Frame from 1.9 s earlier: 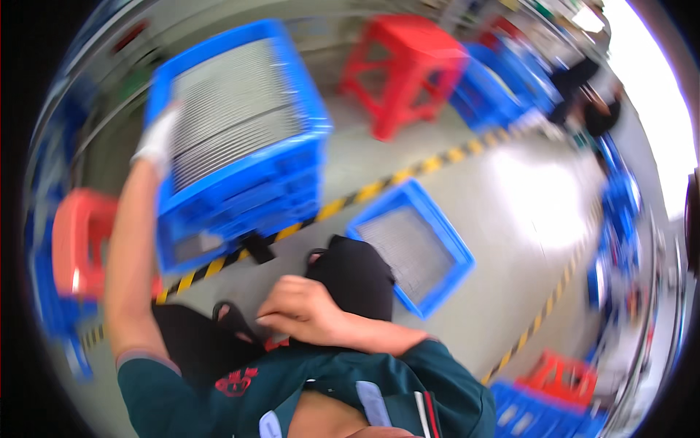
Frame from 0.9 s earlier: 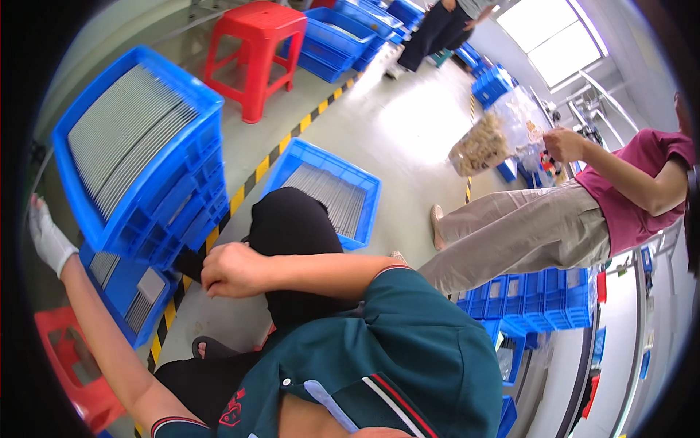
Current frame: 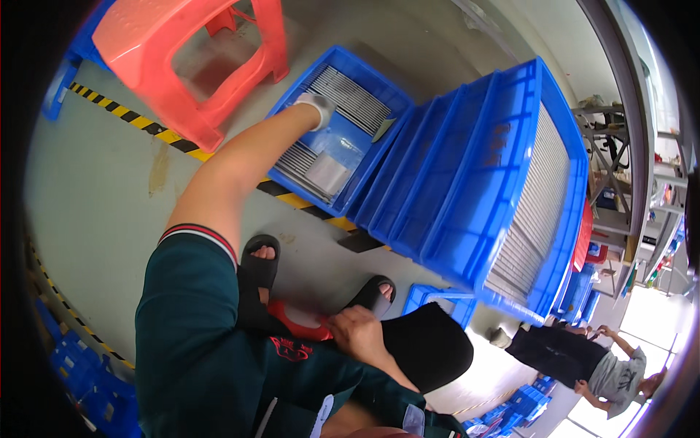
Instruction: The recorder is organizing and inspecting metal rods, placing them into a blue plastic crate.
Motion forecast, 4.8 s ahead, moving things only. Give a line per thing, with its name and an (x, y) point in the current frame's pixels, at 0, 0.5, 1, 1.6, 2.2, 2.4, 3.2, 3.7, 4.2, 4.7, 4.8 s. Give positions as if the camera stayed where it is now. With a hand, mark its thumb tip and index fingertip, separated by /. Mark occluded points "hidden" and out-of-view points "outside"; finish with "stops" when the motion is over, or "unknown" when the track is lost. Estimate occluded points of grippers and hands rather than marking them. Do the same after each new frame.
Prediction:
bunch of metal rods: hidden hidden (310, 130) (305, 95) (275, 231) (329, 286) (332, 306) (299, 325) (377, 333) (370, 336) (369, 336)
thin metal pin: hidden hidden hidden hidden hidden (424, 320) (386, 312) (389, 319) (453, 330) (429, 270) (425, 267)
left hand: (320, 119)/(324, 110) (342, 106)/(343, 107) (320, 123)/(313, 123) (308, 70)/(322, 67) (278, 206)/(303, 179) (341, 279)/(362, 243) (343, 291)/(355, 280) (310, 324)/(328, 288) (393, 336)/(406, 324) (380, 313)/(395, 336) (377, 306)/(395, 338)
right hand: (332, 327)/(334, 324) (336, 324)/(338, 319) (327, 329)/(331, 326) (328, 330)/(334, 329) (381, 327)/(379, 319) (428, 326)/(425, 318) (395, 317)/(391, 312) (397, 326)/(392, 319) (463, 339)/(460, 330) (445, 277)/(441, 265) (439, 275)/(436, 261)

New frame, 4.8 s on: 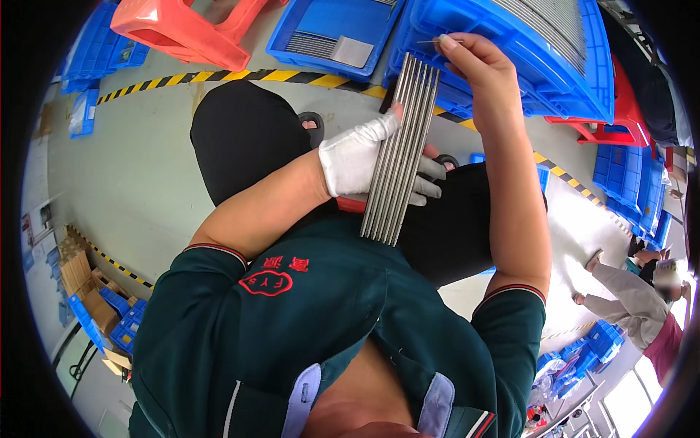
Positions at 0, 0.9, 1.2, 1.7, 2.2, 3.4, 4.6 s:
bunch of metal rods: (400, 150) (394, 156) (395, 158) (395, 159) (396, 162) (395, 167) (391, 149)
thin metal pin: (430, 42) (402, 49) (405, 49) (409, 51) (400, 55) (391, 61) (408, 54)
left hand: (397, 103)/(435, 156) (392, 129)/(430, 165) (404, 158)/(434, 165) (407, 162)/(437, 169) (410, 157)/(436, 171) (412, 157)/(434, 172) (404, 142)/(429, 150)
right hand: (447, 43)/(442, 38) (406, 51)/(403, 50) (412, 51)/(408, 50) (418, 49)/(413, 49) (414, 50)/(409, 51) (401, 59)/(401, 57) (417, 52)/(415, 53)

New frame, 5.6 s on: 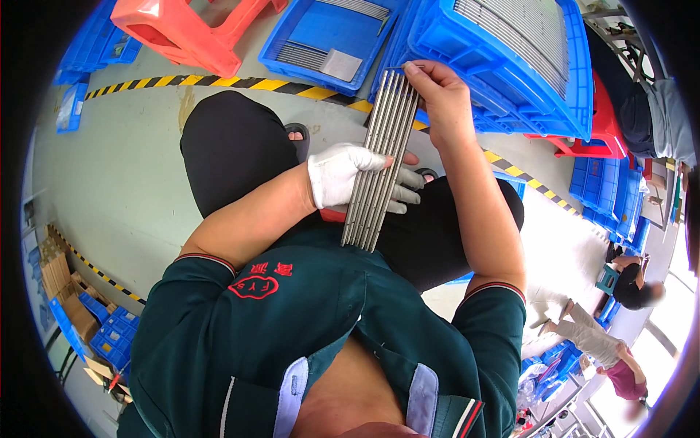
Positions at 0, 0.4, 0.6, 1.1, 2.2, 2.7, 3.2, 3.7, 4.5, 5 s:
bunch of metal rods: (382, 161) (382, 160) (381, 159) (382, 160) (369, 135) (370, 137) (374, 133) stops
thin metal pin: (397, 68) (401, 71) (400, 69) (397, 70) (396, 107) (379, 114) (387, 112) (386, 113) (382, 116) (381, 110)
left hand: (390, 156)/(415, 163) (389, 153)/(414, 159) (392, 156)/(415, 159) (395, 161)/(415, 162) (383, 134)/(398, 122) (386, 140)/(397, 132) (391, 139)/(399, 129) (393, 141)/(400, 134) (393, 144)/(406, 137) (396, 139)/(405, 130)
right hand: (409, 65)/(406, 66) (410, 68)/(408, 70) (409, 68)/(408, 69) (406, 68)/(407, 68) (408, 108)/(409, 105) (396, 120)/(394, 113) (399, 111)/(402, 108) stops

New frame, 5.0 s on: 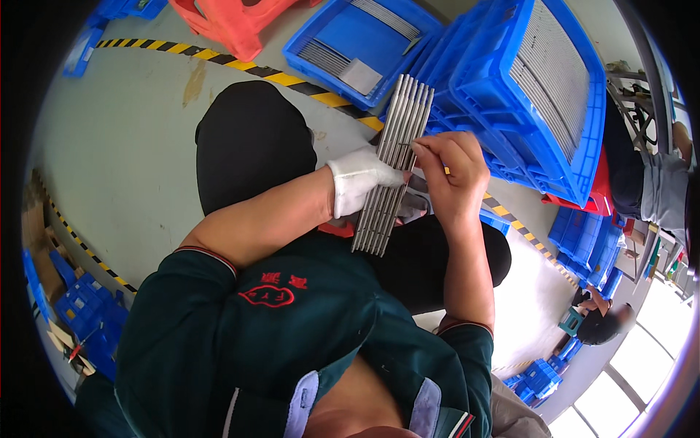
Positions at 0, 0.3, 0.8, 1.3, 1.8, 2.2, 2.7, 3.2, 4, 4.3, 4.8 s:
bunch of metal rods: (393, 165) (391, 165) (393, 166) (390, 163) (392, 165) (394, 168) (394, 168) (393, 171) (392, 168) (382, 146) (378, 140)
thin metal pin: (408, 143) (401, 147) (409, 142) (406, 137) (392, 144) (408, 146) (401, 144) (397, 148) (387, 146) (417, 149) (400, 152)
left hand: (411, 172)/(420, 164) (406, 175)/(415, 166) (409, 173)/(421, 167) (407, 166)/(422, 166) (408, 176)/(419, 170) (409, 178)/(421, 171) (408, 176)/(423, 170) (408, 180)/(421, 170) (410, 175)/(419, 169) (397, 129)/(412, 140) (385, 116)/(407, 128)
right hand: (421, 150)/(425, 145) (416, 154)/(416, 147) (421, 147)/(422, 143) (417, 145)/(418, 140) (406, 151)/(410, 145) (417, 154)/(419, 148) (416, 151)/(418, 143) (412, 154)/(413, 146) (403, 152)/(405, 146) (430, 155)/(434, 150) (414, 157)/(418, 152)

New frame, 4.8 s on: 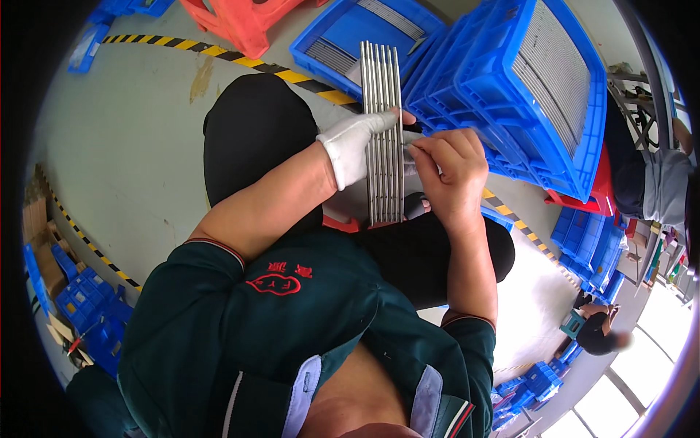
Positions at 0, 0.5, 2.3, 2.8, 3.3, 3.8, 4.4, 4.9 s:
thin metal pin: (406, 145) (402, 143) (392, 138) (391, 139) (385, 142) (390, 140) (393, 139) (380, 143)
right hand: (420, 150)/(423, 145) (416, 148)/(418, 143) (408, 142)/(408, 138) (408, 143)/(411, 137) (401, 145)/(402, 142) (404, 142)/(406, 137) (407, 145)/(408, 137) (397, 146)/(399, 138)

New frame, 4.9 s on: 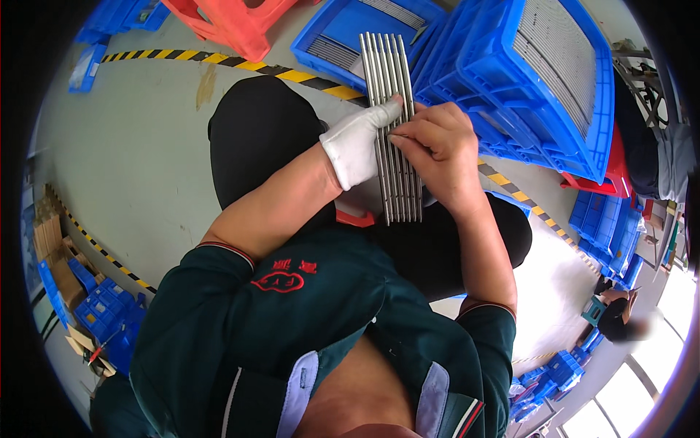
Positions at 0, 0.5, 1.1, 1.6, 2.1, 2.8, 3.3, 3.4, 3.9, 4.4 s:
bunch of metal rods: (394, 128) (393, 130) (370, 110) (373, 111) (374, 111) stops
thin metal pin: (387, 135) (388, 135) (414, 140) (411, 142) (409, 141) (394, 146) stops
left hand: (395, 94)/(420, 108) (395, 93)/(420, 110) (383, 91)/(398, 88) (382, 90)/(395, 85) (384, 95)/(394, 90) (384, 95)/(392, 90) (387, 94)/(394, 91) stops
right hand: (405, 137)/(406, 129) (403, 139)/(405, 132) (429, 145)/(433, 138) (424, 147)/(426, 142) (420, 148)/(424, 142) (410, 151)/(410, 146) stops

